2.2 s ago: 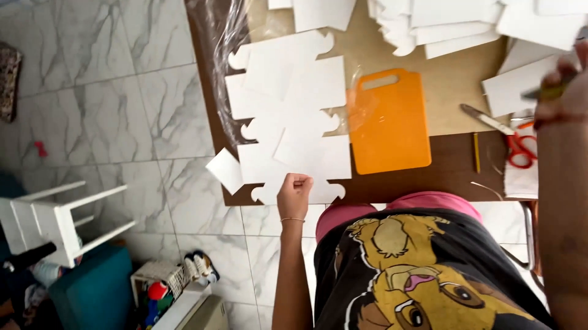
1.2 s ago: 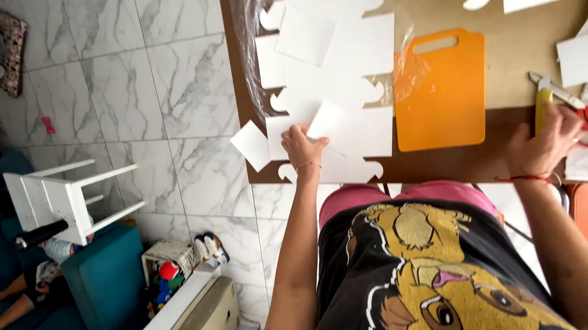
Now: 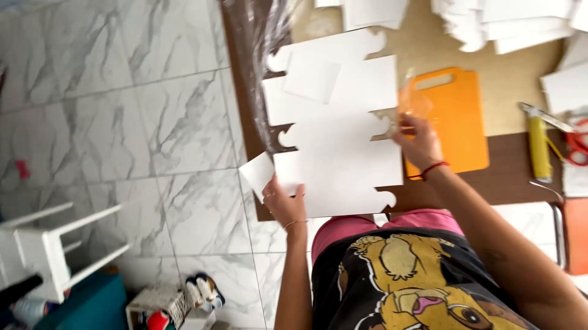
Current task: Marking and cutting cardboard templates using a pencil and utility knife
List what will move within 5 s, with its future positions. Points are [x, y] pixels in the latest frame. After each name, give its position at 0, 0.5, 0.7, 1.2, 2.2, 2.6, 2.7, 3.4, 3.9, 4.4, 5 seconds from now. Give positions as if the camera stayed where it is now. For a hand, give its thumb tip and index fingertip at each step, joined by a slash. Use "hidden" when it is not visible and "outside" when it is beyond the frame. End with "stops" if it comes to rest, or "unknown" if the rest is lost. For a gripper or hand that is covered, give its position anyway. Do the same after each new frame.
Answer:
large white die-cut cardboard template: [334, 126] [351, 149] [383, 152] [452, 150] [455, 146] stops
small white cardboard rectangle: [312, 79] [312, 79] [312, 79] [312, 79] [312, 79] [312, 79] [312, 79] [357, 68] [426, 90] [436, 118] [433, 118]
left hand: [301, 187]/[275, 175] [299, 192]/[292, 190] [335, 199]/[313, 192] [391, 210]/[382, 214] [329, 87]/[306, 78] [301, 109]/[264, 105] [300, 110]/[264, 106] [361, 84]/[328, 66] [413, 92]/[402, 88] [416, 144]/[429, 140] [449, 148]/[456, 121]
right hand: [393, 135]/[401, 114] [405, 140]/[408, 131] [438, 162]/[439, 148] [498, 175]/[501, 172] [507, 162]/[513, 149] [470, 168]/[473, 155] [467, 169]/[470, 156] [465, 166]/[466, 152] [481, 122]/[487, 108] [461, 118]/[470, 115] [458, 118]/[467, 115]

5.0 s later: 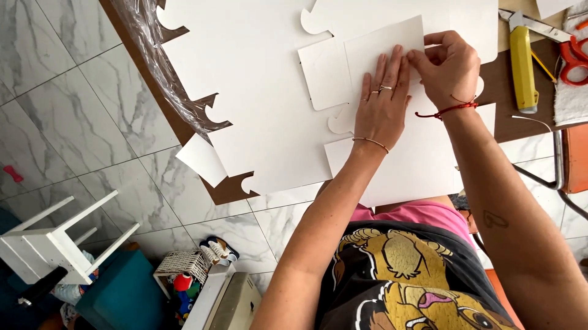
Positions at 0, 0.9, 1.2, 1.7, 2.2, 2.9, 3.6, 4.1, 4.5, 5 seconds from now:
yellow and black pencil: [543, 66] [543, 66] [543, 66] [543, 66] [516, 61] [467, 51] [441, 34] [444, 92] [380, 30] [370, 26]
left hand: [404, 94]/[405, 59] [406, 93]/[405, 58] [407, 94]/[407, 58] [408, 93]/[406, 60] [411, 86]/[408, 59] [387, 58]/[417, 37] [388, 57]/[411, 44] [394, 59]/[412, 41] [391, 77]/[399, 58] [385, 74]/[398, 59]
right hand: [411, 53]/[423, 46] [416, 50]/[427, 47] [416, 50]/[428, 47] [416, 50]/[428, 48] [542, 46]/[548, 37] [463, 50]/[463, 44] [435, 35]/[431, 25] [441, 87]/[439, 82] [378, 38]/[371, 34] [373, 32]/[364, 39]

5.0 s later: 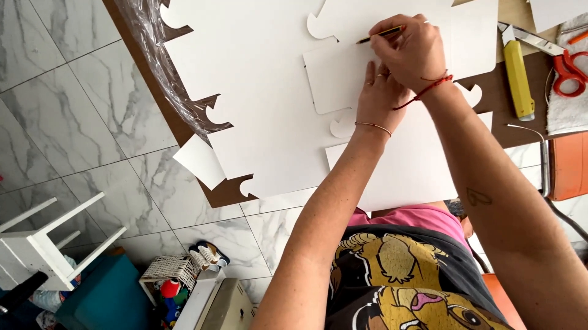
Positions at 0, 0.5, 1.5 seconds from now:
yellow and black pencil: [381, 34] [455, 16] [357, 31]
left hand: [390, 82]/[404, 68] [403, 76]/[417, 49] [395, 93]/[412, 62]
right hand: [383, 40]/[374, 46] [451, 20]/[441, 20] [361, 38]/[360, 43]

